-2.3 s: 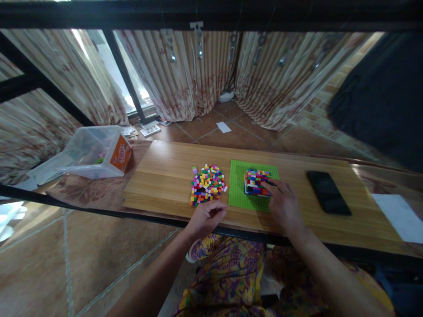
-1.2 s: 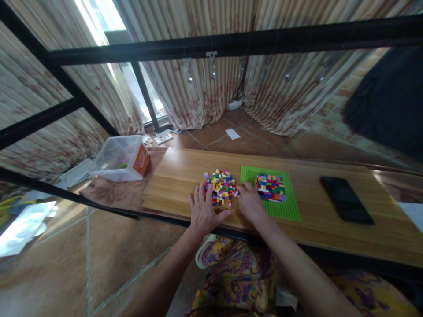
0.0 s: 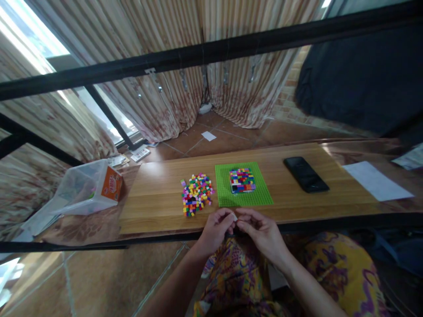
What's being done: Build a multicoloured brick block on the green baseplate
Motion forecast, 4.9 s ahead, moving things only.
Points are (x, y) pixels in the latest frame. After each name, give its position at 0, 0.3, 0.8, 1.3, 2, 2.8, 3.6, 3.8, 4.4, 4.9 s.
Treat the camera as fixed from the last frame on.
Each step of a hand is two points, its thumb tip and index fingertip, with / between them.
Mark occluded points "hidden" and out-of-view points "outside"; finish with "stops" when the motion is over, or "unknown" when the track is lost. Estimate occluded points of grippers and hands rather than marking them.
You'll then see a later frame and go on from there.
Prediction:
small white brick: (236, 220) (256, 199) (255, 183) (253, 184) (252, 186) hidden hidden hidden hidden hidden
small white brick: (235, 218) (226, 206) (226, 208) (227, 208) (226, 207) (224, 206) (248, 199) (256, 191) (252, 184) (252, 184)
small white brick: (233, 217) (225, 205) stops
left hand: (236, 216)/(235, 223) (227, 207)/(226, 212) stops
right hand: (238, 222)/(235, 212) (257, 199)/(255, 198) (255, 183)/(255, 183) (252, 183)/(254, 183) (253, 185)/(256, 185) (223, 209)/(223, 203) (249, 200)/(246, 199) (256, 190)/(255, 191) (251, 184)/(251, 184) (251, 183)/(254, 181)

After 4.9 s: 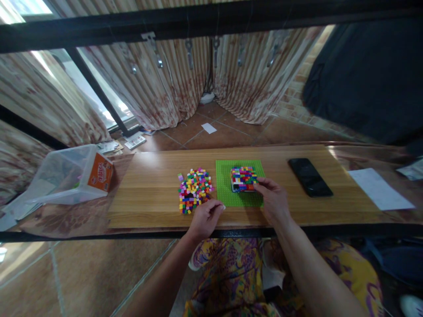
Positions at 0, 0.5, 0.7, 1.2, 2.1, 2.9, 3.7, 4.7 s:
small white brick: (223, 207) (224, 207) (222, 205) (223, 205) (252, 185) (253, 185) (255, 185) hidden
small lilac brick: (180, 177) (180, 177) (180, 177) (180, 177) (180, 177) (180, 177) (180, 177) (167, 176)
small lilac brick: (180, 179) (180, 179) (180, 179) (180, 179) (180, 179) (180, 179) (180, 179) (166, 178)
left hand: (223, 207)/(225, 212) (223, 207)/(224, 212) (223, 207)/(224, 212) (221, 206)/(223, 213) (223, 209)/(225, 211) (223, 210)/(225, 211) (224, 210)/(226, 212) (170, 187)/(177, 176)
right hand: (254, 183)/(257, 180) (248, 197)/(244, 192) (228, 206)/(220, 201) (224, 209)/(220, 206) (254, 186)/(251, 185) (253, 184)/(257, 180) (253, 183)/(255, 181) (226, 220)/(222, 219)

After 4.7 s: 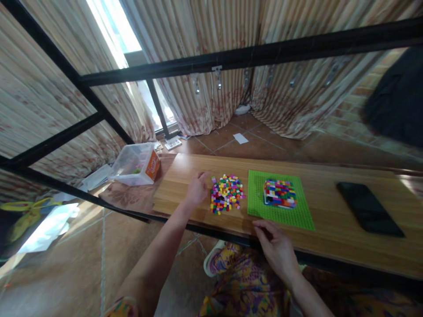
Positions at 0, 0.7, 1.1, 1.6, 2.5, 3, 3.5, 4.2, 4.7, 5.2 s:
small lilac brick: (204, 175) (218, 186) (260, 227) (266, 226) (299, 209) (294, 201) (295, 200) (300, 208) (293, 216) (292, 217)
small lilac brick: (204, 177) (217, 187) (258, 227) (264, 227) (250, 213) stops
left hand: (205, 185)/(212, 177) (217, 190)/(217, 190) (254, 231)/(255, 229) (263, 228)/(258, 229) (247, 214)/(243, 217) (248, 215)/(245, 219) stops
right hand: (256, 227)/(252, 226) (262, 227)/(256, 225) (262, 225)/(258, 222) (267, 226)/(261, 226) (300, 211)/(295, 211) (294, 202)/(291, 203) (295, 199)/(297, 203) (301, 205)/(304, 205) (296, 216)/(296, 214) (295, 215)/(290, 216)

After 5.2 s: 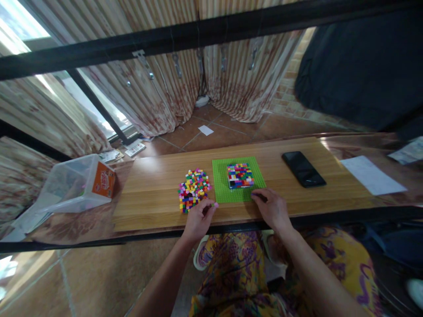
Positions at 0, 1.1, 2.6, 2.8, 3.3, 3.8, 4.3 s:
small lilac brick: (252, 195) (250, 181) hidden hidden hidden hidden hidden
small lilac brick: (216, 205) (216, 204) (214, 206) (214, 207) (221, 202) (226, 204) (216, 209)
right hand: (254, 193)/(252, 194) (252, 184)/(249, 184) (215, 206)/(213, 208) (215, 207)/(214, 210) (220, 201)/(221, 206) (228, 204)/(227, 207) (217, 212)/(214, 215)

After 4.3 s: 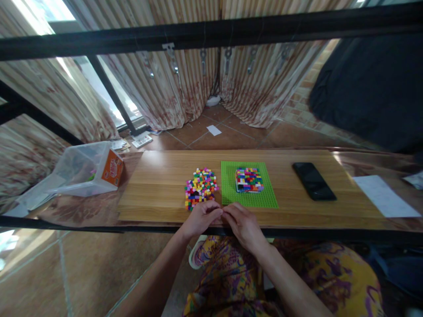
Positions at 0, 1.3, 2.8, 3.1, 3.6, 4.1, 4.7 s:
small lilac brick: (223, 210) (253, 186) hidden hidden hidden hidden hidden
left hand: (224, 210)/(219, 217) (222, 210)/(220, 215) (217, 205)/(217, 211) stops
right hand: (223, 213)/(220, 216) (253, 184)/(257, 182) (221, 208)/(218, 209) (236, 201)/(234, 200) (253, 186)/(252, 186) (253, 185)/(253, 185) (254, 182)/(256, 178)

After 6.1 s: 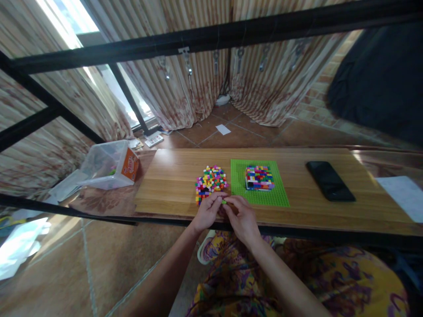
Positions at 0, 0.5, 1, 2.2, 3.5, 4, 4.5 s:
small lime green brick: (223, 202) (227, 202) (264, 187) (266, 184) hidden hidden hidden
small pink brick: hidden hidden hidden hidden (222, 195) (233, 194) (264, 187)
left hand: (223, 198)/(228, 196) (227, 201)/(228, 197) (227, 201)/(227, 197) (227, 202)/(227, 198) (193, 193)/(196, 185) stops
right hand: (225, 205)/(221, 202) (228, 204)/(225, 204) (266, 188)/(264, 188) (266, 181)/(271, 179) (223, 197)/(222, 197) (234, 196)/(231, 197) (267, 188)/(262, 187)

